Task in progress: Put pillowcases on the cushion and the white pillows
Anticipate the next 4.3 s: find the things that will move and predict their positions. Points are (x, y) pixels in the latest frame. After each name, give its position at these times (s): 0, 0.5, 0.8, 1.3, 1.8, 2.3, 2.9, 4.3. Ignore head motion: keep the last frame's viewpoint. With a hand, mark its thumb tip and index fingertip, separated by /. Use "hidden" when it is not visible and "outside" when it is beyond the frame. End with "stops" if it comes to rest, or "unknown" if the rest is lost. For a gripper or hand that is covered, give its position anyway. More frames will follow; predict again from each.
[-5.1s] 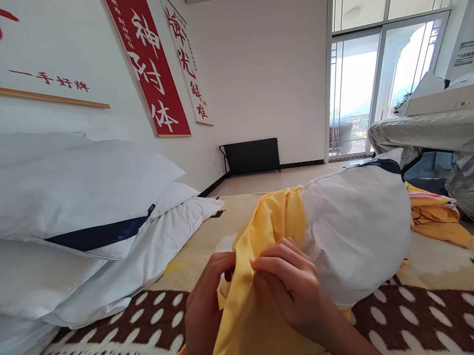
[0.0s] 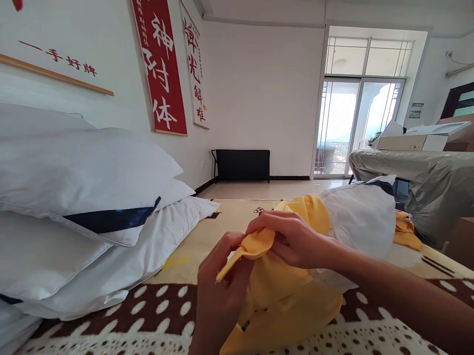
yellow pillowcase: (285, 281) (274, 280) (272, 280) (278, 277) (281, 275) (285, 269) (281, 274) (287, 270)
left hand: (254, 245)/(251, 250) (251, 254)/(247, 246) (255, 254)/(246, 251) (257, 259)/(264, 270) (253, 248)/(258, 256) (260, 254)/(267, 255) (257, 248)/(253, 268) (263, 261)/(268, 250)
right hand: (265, 237)/(253, 240) (260, 227)/(253, 235) (265, 234)/(272, 231) (269, 257)/(271, 260) (271, 269)/(282, 272) (276, 252)/(276, 263) (277, 252)/(272, 260) (272, 244)/(275, 247)

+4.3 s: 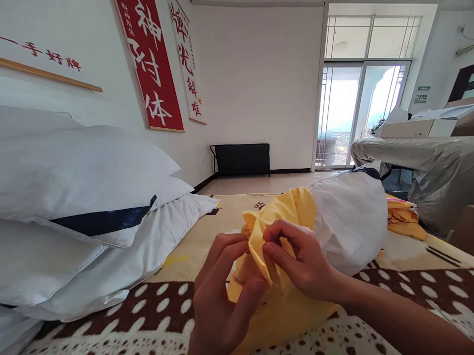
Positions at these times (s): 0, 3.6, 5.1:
yellow pillowcase: (281, 276) (272, 285) (273, 274)
white pillow with navy stripe: (344, 219) (354, 219) (350, 220)
left hand: (254, 266)/(260, 254) (231, 246)/(223, 250) (249, 237)/(243, 233)
right hand: (265, 246)/(268, 250) (227, 233)/(219, 243) (241, 214)/(258, 212)

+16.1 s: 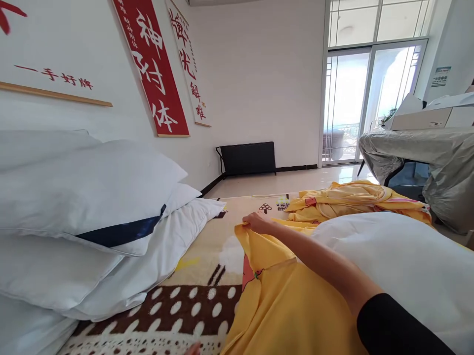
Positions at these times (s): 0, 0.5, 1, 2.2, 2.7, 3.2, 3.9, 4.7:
yellow pillowcase: (285, 296) (288, 284) (285, 270) (275, 273) (265, 283) (273, 282) (259, 227) (251, 247)
white pillow with navy stripe: (400, 271) (400, 271) (391, 269) (379, 276) (379, 278) (378, 275) (380, 235) (353, 247)
right hand: (244, 227)/(247, 225) (250, 221)/(251, 222) (302, 223)/(305, 221) (307, 228)/(310, 227) (303, 239)/(298, 239) (311, 231)/(315, 228) (356, 165)/(343, 166) (328, 240)/(308, 212)

